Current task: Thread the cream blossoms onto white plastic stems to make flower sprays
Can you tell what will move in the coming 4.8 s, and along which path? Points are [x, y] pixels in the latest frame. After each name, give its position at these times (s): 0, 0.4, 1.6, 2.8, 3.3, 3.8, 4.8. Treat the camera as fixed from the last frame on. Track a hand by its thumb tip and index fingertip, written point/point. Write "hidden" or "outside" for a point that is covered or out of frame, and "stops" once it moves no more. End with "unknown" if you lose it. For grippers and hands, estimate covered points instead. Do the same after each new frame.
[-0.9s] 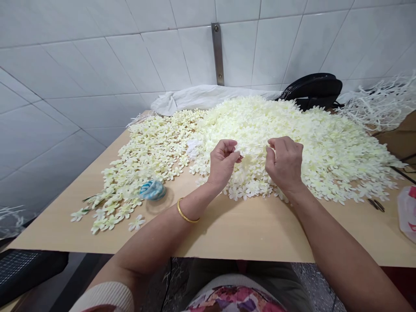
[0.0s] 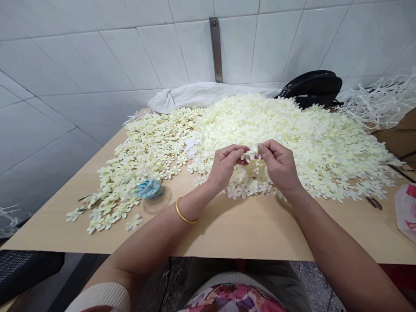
small folded cream blossom: [252, 153] [252, 155] [240, 153] [246, 153] [253, 157] [251, 155] [247, 154]
left hand: [247, 150]/[250, 152] [255, 153]/[251, 160] [241, 150]/[238, 144] [249, 151]/[244, 157] [254, 153]/[251, 157] [253, 155]/[250, 155] [246, 155]/[248, 157]
right hand: [258, 146]/[258, 157] [257, 149]/[258, 160] [263, 148]/[258, 147] [254, 154]/[249, 152] [256, 156]/[249, 156] [257, 153]/[254, 158] [252, 157]/[244, 158]

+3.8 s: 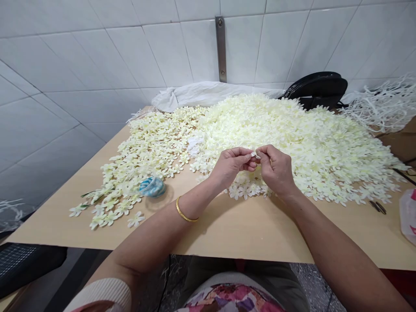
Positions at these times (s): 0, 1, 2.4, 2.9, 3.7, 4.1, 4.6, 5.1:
small folded cream blossom: [254, 155] [250, 154] [150, 224] stops
cream fabric blossom: hidden hidden [248, 160] [247, 164] [245, 162] [234, 161] [242, 160] [238, 162]
left hand: [257, 156]/[254, 155] [249, 155]/[251, 157] [246, 160]/[245, 160] [250, 160]/[245, 167] [245, 161]/[240, 164] [239, 160]/[236, 157] [240, 157]/[243, 156] [241, 164]/[243, 154]
right hand: [260, 153]/[257, 159] [256, 157]/[247, 159] [256, 155]/[255, 160] [251, 159]/[251, 166] [253, 159]/[250, 164] [244, 171]/[233, 166] [250, 161]/[245, 165] [249, 169]/[237, 166]

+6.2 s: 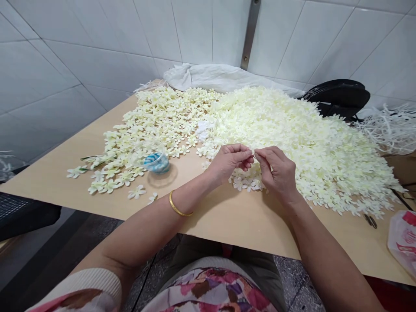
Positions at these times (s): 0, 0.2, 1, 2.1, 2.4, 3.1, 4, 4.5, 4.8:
left hand: [255, 152]/[250, 157] [253, 152]/[255, 154] [258, 152]/[253, 157] [258, 154]/[256, 155] [254, 155]/[253, 158] [246, 147]/[243, 149] [259, 168]/[254, 148] [202, 168]/[205, 169] [116, 201]/[122, 196]
right hand: [260, 157]/[252, 155] [261, 157]/[253, 157] [259, 160]/[248, 156] [260, 157]/[250, 159] [263, 153]/[258, 159] [292, 143]/[284, 137] [264, 154]/[267, 142] [270, 149]/[274, 140] unknown

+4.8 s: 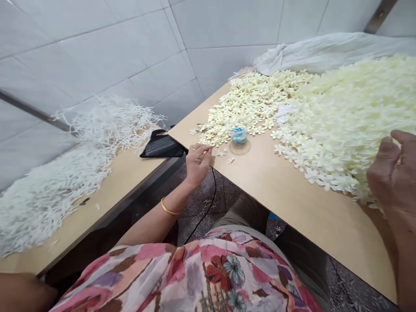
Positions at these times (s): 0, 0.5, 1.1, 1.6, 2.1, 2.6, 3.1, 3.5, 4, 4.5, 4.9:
cream fabric blossom: hidden hidden hidden hidden hidden [364, 140] [320, 155] [271, 159] stops
left hand: [213, 150]/[215, 148] [236, 152]/[238, 154] [285, 146]/[293, 140] [301, 138]/[303, 141] [314, 119]/[304, 128] [353, 132]/[344, 144] [310, 158]/[310, 153] [265, 150]/[267, 152] [279, 136]/[281, 134] [289, 135]/[292, 122] [273, 145]/[270, 145]

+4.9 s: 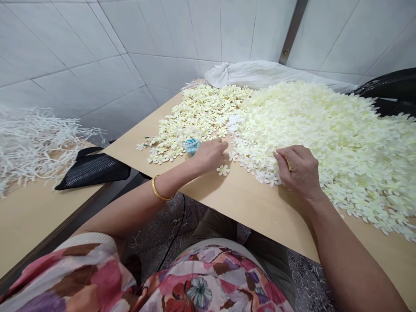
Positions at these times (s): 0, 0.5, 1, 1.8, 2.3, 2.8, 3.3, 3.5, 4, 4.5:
left hand: [227, 154]/[225, 155] [244, 148]/[249, 149] [251, 135]/[253, 134] [224, 160]/[223, 161] [236, 151]/[238, 156] [217, 187]/[226, 180] [220, 173]/[224, 166] [225, 174]/[231, 166] [244, 195]/[253, 184] [244, 198]/[249, 185]
right hand: [278, 156]/[276, 158] [276, 157]/[274, 158] [265, 165]/[264, 157] [267, 163]/[268, 157] [273, 159]/[273, 154] [273, 160]/[273, 157] [273, 160]/[271, 157] [272, 160]/[270, 158] [273, 159]/[266, 158] [264, 199]/[255, 189]

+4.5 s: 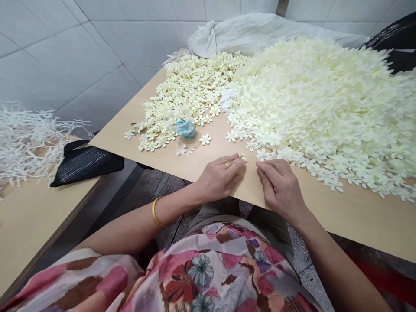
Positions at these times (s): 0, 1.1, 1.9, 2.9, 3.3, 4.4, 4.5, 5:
cream fabric blossom: [205, 139] [205, 139] [212, 143] hidden hidden [281, 201] [285, 207] [297, 192]
left hand: [241, 177]/[246, 164] [239, 161]/[241, 160] [216, 155]/[220, 154] [268, 167]/[264, 171] [245, 156]/[252, 157] [280, 202]/[268, 209] [284, 201]/[267, 211] [283, 196]/[289, 182]
right hand: [261, 176]/[252, 167] [261, 163]/[254, 159] [245, 173]/[238, 165] [232, 180]/[225, 170] [235, 182]/[229, 170] [279, 202]/[278, 205] [283, 203]/[282, 208] [300, 188]/[298, 197]

